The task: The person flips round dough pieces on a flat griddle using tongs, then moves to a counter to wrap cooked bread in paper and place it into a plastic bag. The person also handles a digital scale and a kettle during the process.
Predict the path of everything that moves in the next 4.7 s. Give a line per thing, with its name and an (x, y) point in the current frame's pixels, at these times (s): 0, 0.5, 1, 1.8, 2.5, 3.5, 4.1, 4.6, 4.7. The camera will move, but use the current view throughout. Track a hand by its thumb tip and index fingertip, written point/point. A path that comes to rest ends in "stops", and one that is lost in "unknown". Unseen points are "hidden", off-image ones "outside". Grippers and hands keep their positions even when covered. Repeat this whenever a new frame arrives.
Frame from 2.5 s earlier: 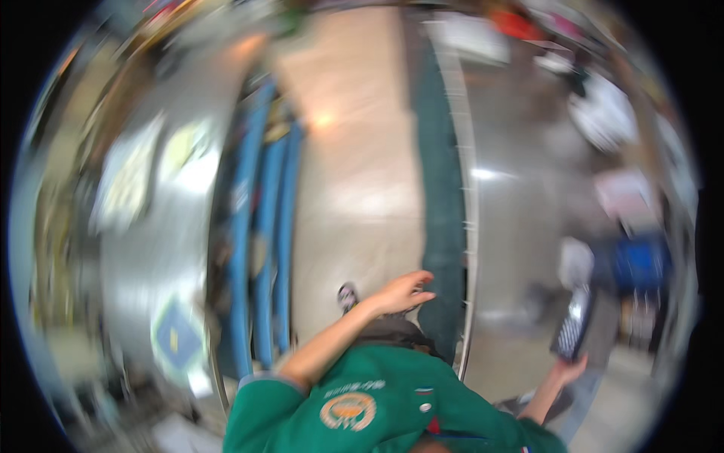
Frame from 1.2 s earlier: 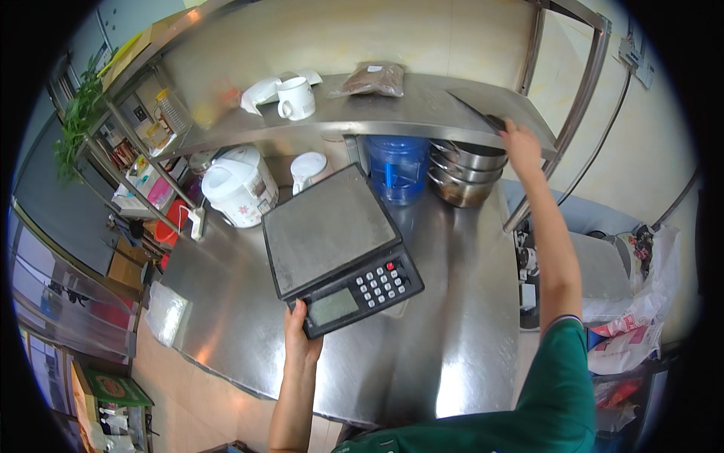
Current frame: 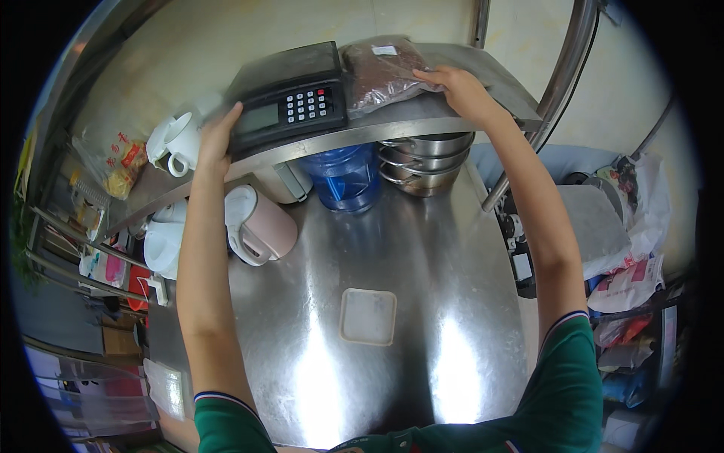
black digital scale: (285, 100) (279, 90) (280, 68) stops
black-handled knife: hidden (461, 86) (445, 16) (435, 59) (431, 49) stops
clear bag of brown powder: (385, 75) (368, 48) (368, 48) (368, 48) (368, 48) (368, 48) (368, 48) outside outside
white paper pouch: (164, 136) (164, 136) (164, 136) (164, 136) (165, 121) (126, 76) (327, 387) (296, 412) (299, 408)
left hand: (241, 102)/(238, 106) (274, 118)/(224, 97) (303, 346)/(291, 320) (311, 421)/(309, 418) (239, 434)/(239, 433) (217, 400)/(224, 390) (252, 403)/(290, 384) (235, 425)/(260, 406) (234, 426)/(262, 406)
right hand: (446, 88)/(412, 68) (458, 97)/(466, 69) (477, 56)/(490, 56) (414, 71)/(415, 48) (154, 157)/(160, 116) (73, 87)/(88, 66) (411, 40)/(422, 48) outside outside

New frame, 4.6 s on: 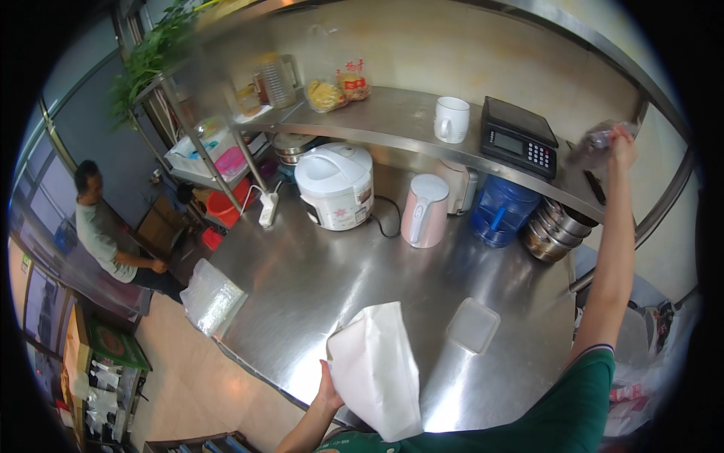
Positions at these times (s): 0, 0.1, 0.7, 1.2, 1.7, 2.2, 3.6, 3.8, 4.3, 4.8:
clear bag of brown powder: (595, 147) (617, 162) (448, 434) outside hidden hidden (579, 452) outside hidden hidden
white paper pouch: (374, 369) (382, 367) (425, 384) (444, 443) (516, 451) outside outside outside hidden hidden
left hand: (321, 356)/(354, 349) (324, 356)/(359, 349) (357, 384)/(393, 382) (392, 413)/(427, 413) outside/(492, 434) outside outside outside unknown
right hand: (616, 128)/(614, 124) (628, 129)/(624, 123) (458, 402)/(454, 385) outside/(477, 448) (529, 451)/(521, 446) outside outside outside unknown

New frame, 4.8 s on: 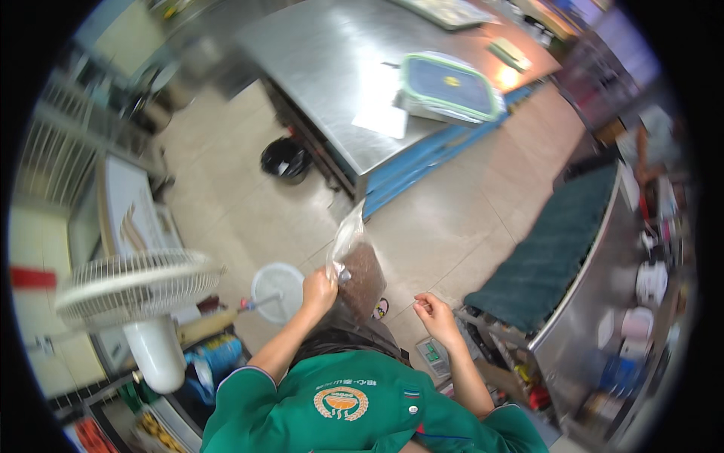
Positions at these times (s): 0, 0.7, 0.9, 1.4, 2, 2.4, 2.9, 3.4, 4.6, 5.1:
clear bag of brown powder: (361, 280) (297, 217) (292, 203) (304, 205) (306, 216) (313, 220) (314, 215) (283, 145) (272, 100) hidden
white paper pouch: (346, 239) (266, 205) (254, 196) (256, 201) (258, 199) (272, 194) (265, 191) (235, 143) (282, 95) (285, 100)
left hand: (335, 269)/(335, 273) (271, 220)/(278, 223) (263, 212)/(267, 213) (271, 217)/(278, 224) (264, 212)/(270, 218) (277, 215)/(280, 221) (272, 214)/(273, 213) (245, 154)/(253, 156) (296, 104)/(289, 94) (323, 103)/(317, 94)
right hand: (414, 306)/(415, 298) (352, 249)/(353, 242) (359, 242)/(360, 235) (399, 253)/(400, 246) (402, 261)/(407, 257) (410, 255)/(413, 248) (424, 245)/(424, 237) (436, 243)/(437, 237) (409, 226)/(413, 229) (404, 216)/(411, 223)

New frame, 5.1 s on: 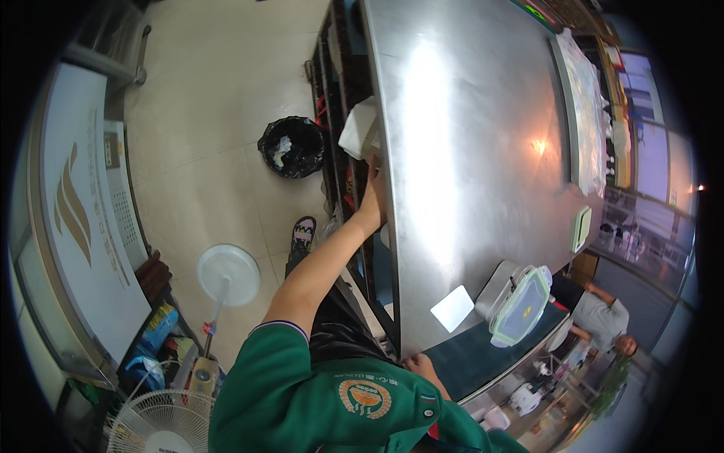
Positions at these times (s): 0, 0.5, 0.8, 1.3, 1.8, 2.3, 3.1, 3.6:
translucent square plastic lid: (475, 416) (475, 416) (475, 416) (475, 416) (475, 416) (463, 414) (473, 286) hidden
left hand: (409, 189)/(409, 162) (325, 224)/(321, 198) (269, 290)/(262, 279) (378, 307)/(373, 302) (441, 310)/(439, 303) (495, 313)/(492, 307) (443, 292)/(439, 286) (392, 246)/(386, 239)
right hand: (405, 360)/(406, 362) (383, 361)/(382, 358) (369, 363)/(368, 362) (385, 390)/(383, 387) (447, 407)/(445, 408) (454, 407)/(452, 412) (502, 331)/(505, 325) (508, 329)/(508, 324)

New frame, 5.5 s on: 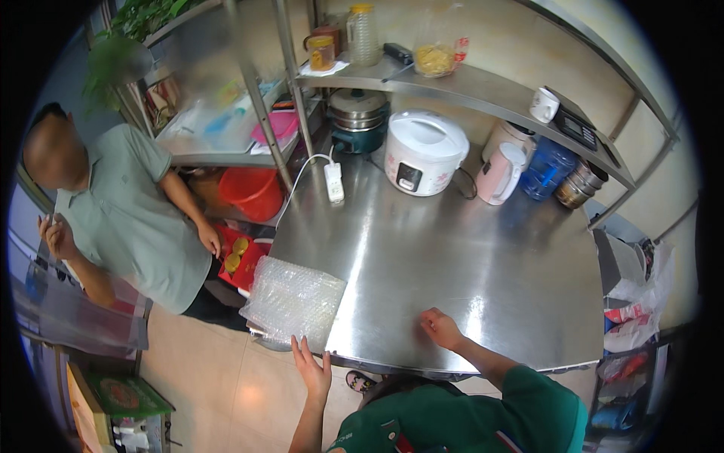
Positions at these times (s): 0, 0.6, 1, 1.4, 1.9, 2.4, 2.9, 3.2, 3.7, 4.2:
left hand: (327, 354)/(304, 338) (310, 396)/(303, 393) (303, 442)/(305, 442) outside outside outside outside outside unknown
right hand: (424, 325)/(423, 318) (357, 318)/(352, 314) (286, 369)/(281, 367) (240, 407)/(239, 402) (176, 398)/(177, 393) outside unknown

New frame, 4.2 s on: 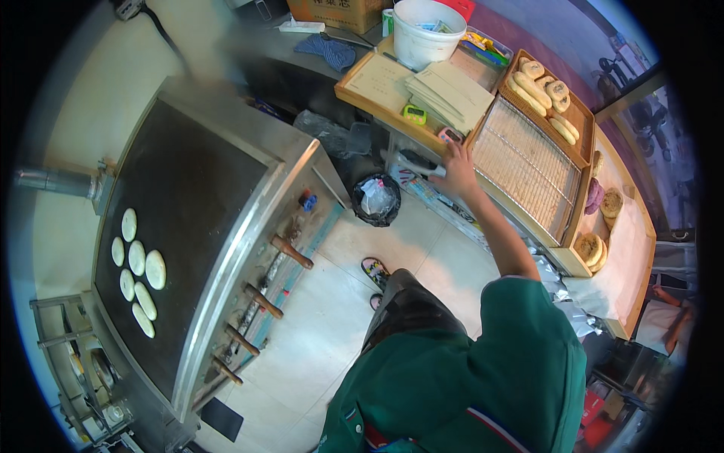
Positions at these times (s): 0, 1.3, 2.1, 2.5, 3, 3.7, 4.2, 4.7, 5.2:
metal tongs: (423, 165) (143, 215) (169, 276) (150, 222) (146, 251) (130, 240) (129, 253) (134, 270) (122, 271)
round flatbread: (155, 270) (155, 270) (158, 269) (136, 217) (143, 229) stops
round flatbread: (137, 258) (137, 258) (137, 258) (137, 258) (122, 260) (112, 294) stops
round flatbread: (118, 251) (118, 251) (118, 251) (118, 251) (118, 251) (109, 266) (97, 283) stops
round flatbread with black seeds: (127, 284) (127, 284) (127, 284) (127, 284) (127, 284) (127, 284) (127, 284) (127, 284) (109, 279)
left hand: (338, 396)/(339, 397) (298, 394)/(303, 393) (284, 374)/(290, 374) (289, 383)/(295, 382) (291, 379)/(296, 378) (299, 384)/(303, 382) (293, 385)/(298, 383) (287, 381)/(292, 379) (302, 379)/(307, 378)
right hand: (434, 180)/(443, 160) (143, 214)/(148, 216) (190, 268)/(194, 269) (174, 223)/(165, 206) (154, 249)/(156, 245) (129, 237)/(137, 238) (134, 250)/(136, 243) (135, 261)/(145, 259) (132, 270)/(133, 265)

